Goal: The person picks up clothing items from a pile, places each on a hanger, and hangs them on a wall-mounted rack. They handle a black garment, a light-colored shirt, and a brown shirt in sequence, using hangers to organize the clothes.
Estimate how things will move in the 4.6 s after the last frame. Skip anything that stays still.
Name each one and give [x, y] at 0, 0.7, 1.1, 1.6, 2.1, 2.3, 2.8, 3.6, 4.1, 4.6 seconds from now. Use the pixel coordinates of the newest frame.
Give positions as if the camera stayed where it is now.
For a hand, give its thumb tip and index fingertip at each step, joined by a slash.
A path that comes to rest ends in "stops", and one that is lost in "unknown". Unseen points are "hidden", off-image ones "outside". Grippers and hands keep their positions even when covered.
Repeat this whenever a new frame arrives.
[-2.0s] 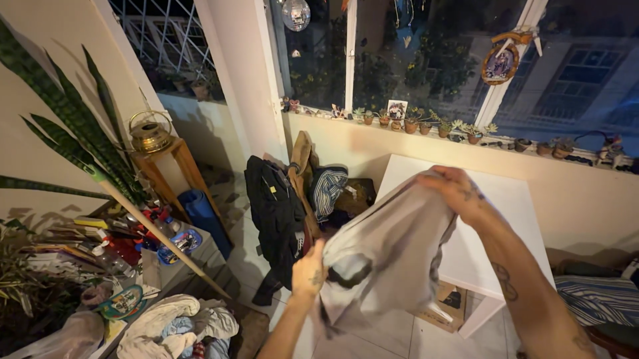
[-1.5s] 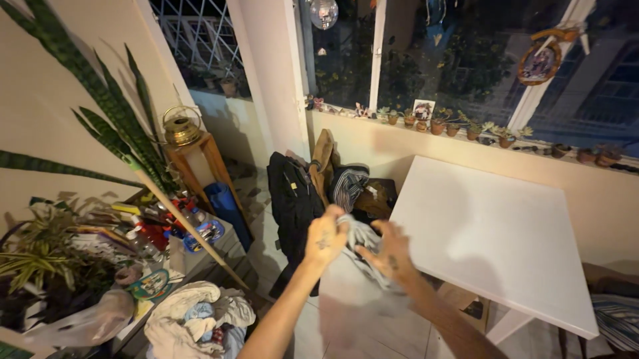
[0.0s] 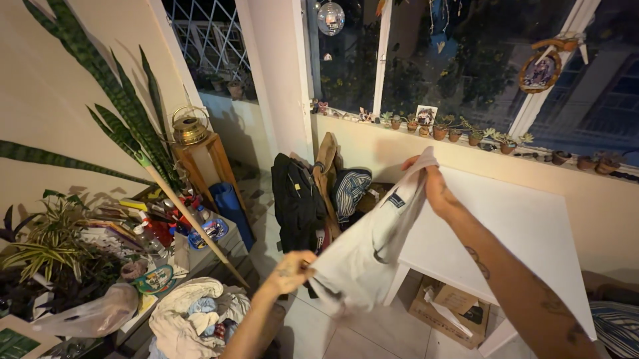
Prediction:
light gray shirt: [367, 254] [410, 274] [371, 264] [330, 238] [332, 278] [339, 288] [362, 276] [344, 289] [373, 282] [344, 300]
left hand: [312, 274]/[321, 266] [344, 238]/[358, 237] [296, 202]/[292, 199] [257, 168]/[247, 184] [232, 175]/[227, 192] [228, 195]/[223, 208] [363, 252]/[357, 245] [322, 235]/[322, 232] [322, 258]/[311, 248] [355, 236]/[337, 243]
right hand: [426, 159]/[401, 170] [420, 178]/[402, 177] [465, 194]/[467, 193] [439, 243]/[435, 225] [421, 231]/[423, 243] [425, 224]/[422, 236] [367, 226]/[366, 228] [423, 318]/[405, 290] [466, 259]/[454, 249] [373, 308]/[369, 297]

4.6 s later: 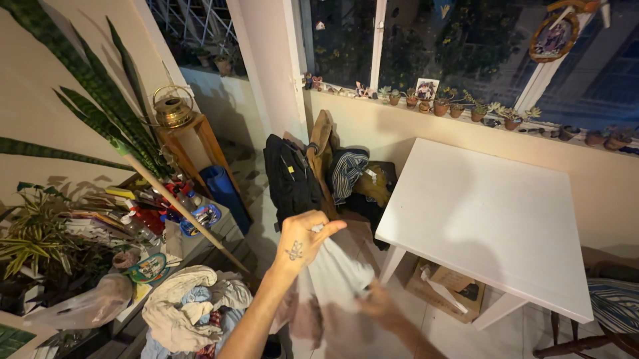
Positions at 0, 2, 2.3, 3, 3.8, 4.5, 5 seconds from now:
light gray shirt: [332, 289] outside outside outside [417, 340] [376, 220] [353, 177]
black plastic hanger: hidden outside outside [221, 326] [427, 225] [369, 126] [347, 75]
left hand: [341, 226]/[321, 234] outside outside outside [417, 247]/[412, 256] [359, 133]/[368, 146] [345, 93]/[353, 108]
right hand: [363, 293]/[360, 282] [181, 358]/outside outside [233, 323]/[229, 331] [431, 282]/[431, 281] [423, 204]/[421, 204] [359, 183]/[369, 159]

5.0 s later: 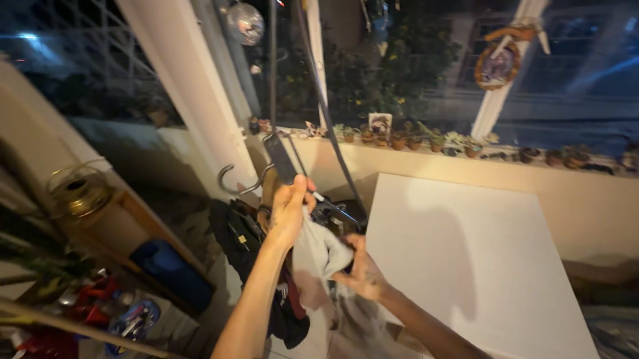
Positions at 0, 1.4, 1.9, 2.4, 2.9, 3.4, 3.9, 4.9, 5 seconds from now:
light gray shirt: [327, 279] [342, 268] [340, 276] [320, 278] [353, 270] [374, 261] [381, 262] [345, 267] [343, 267]
black plastic hanger: [300, 155] [386, 214] [380, 230] [341, 212] [316, 236] [345, 227] [355, 232] [315, 225] [315, 224]
left hand: [300, 179]/[314, 192] [349, 221]/[340, 223] [348, 224]/[345, 216] [308, 213]/[305, 212] [305, 252]/[306, 255] [336, 246]/[338, 245] [351, 258]/[354, 264] [296, 227]/[290, 231] [299, 229]/[293, 233]
right hand: [336, 275]/[343, 241] [340, 217]/[327, 195] [353, 192]/[332, 202] [346, 265]/[339, 264] [359, 217]/[353, 219] [386, 195]/[395, 190] [370, 205]/[379, 202] [378, 200]/[378, 200] [375, 200]/[375, 201]

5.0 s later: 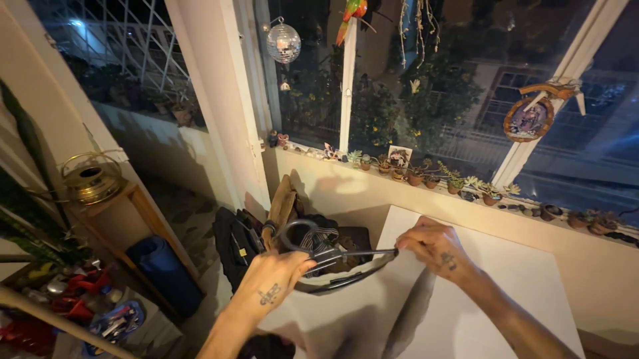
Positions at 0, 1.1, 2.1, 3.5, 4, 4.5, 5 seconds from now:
light gray shirt: [354, 319] [327, 328] [284, 197] [306, 276] [318, 284] [307, 288] [291, 288]
black plastic hanger: [329, 263] [313, 264] [252, 89] [320, 188] [339, 206] [335, 216] [305, 207]
left hand: [313, 268]/[305, 270] [281, 276]/[271, 260] [228, 110]/[226, 117] [322, 220]/[308, 194] [318, 226]/[311, 237] [310, 227]/[309, 249] [293, 227]/[296, 238]
right hand: [398, 247]/[397, 248] [337, 250]/[335, 244] [294, 223]/[296, 218] [338, 201]/[333, 221] [346, 221]/[339, 224] [384, 208]/[374, 206] [314, 291]/[317, 279]

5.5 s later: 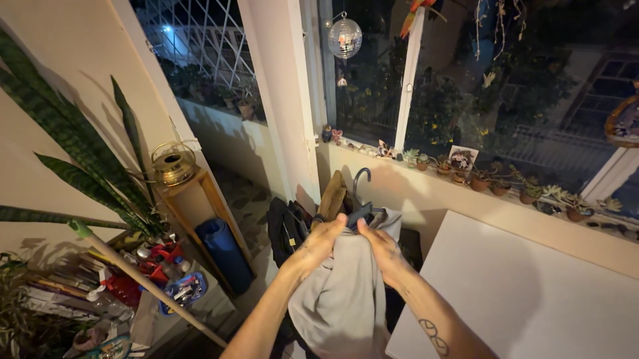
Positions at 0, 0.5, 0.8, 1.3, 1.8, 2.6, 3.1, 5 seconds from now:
light gray shirt: [344, 294] [347, 303] [346, 299] [321, 257] [316, 173] [285, 186] [320, 156] [293, 262]
black plastic hanger: [359, 214] [366, 228] [367, 227] [331, 143] [322, 39] [174, 50] [245, 55] [303, 226]
left hand: [347, 220]/[352, 236] [350, 237]/[354, 248] [353, 240]/[359, 248] [319, 155]/[312, 142] [297, 42]/[289, 52] [160, 56]/[152, 57] [236, 74]/[231, 77] [304, 201]/[294, 197]
right hand: [355, 221]/[353, 236] [378, 279]/[362, 260] [360, 252]/[375, 268] [331, 334]/[338, 331] [375, 248]/[388, 243] [483, 210]/[481, 187] [459, 131]/[471, 132] [315, 222]/[315, 218]

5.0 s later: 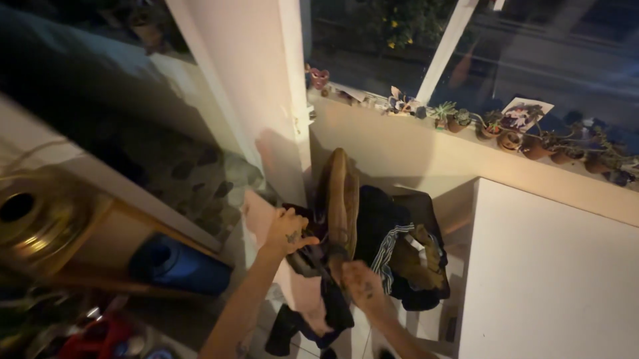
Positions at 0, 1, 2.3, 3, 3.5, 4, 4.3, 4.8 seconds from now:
light gray shirt: [295, 274] [271, 220] [271, 238] stops
black plastic hanger: [313, 257] [313, 261] [299, 254] stops
olive brown shirt: [415, 259] [411, 255] [453, 192] [417, 241] [408, 354] outside outside outside
left hand: [320, 243]/[300, 231] [326, 235]/[322, 223] [416, 249]/[388, 219] [397, 228]/[385, 202] outside/[350, 324] outside outside unknown
right hand: [350, 284]/[350, 280] [391, 268]/[400, 270] [493, 190]/[467, 150] [495, 222]/[485, 191] [555, 315]/[559, 295] outside outside outside

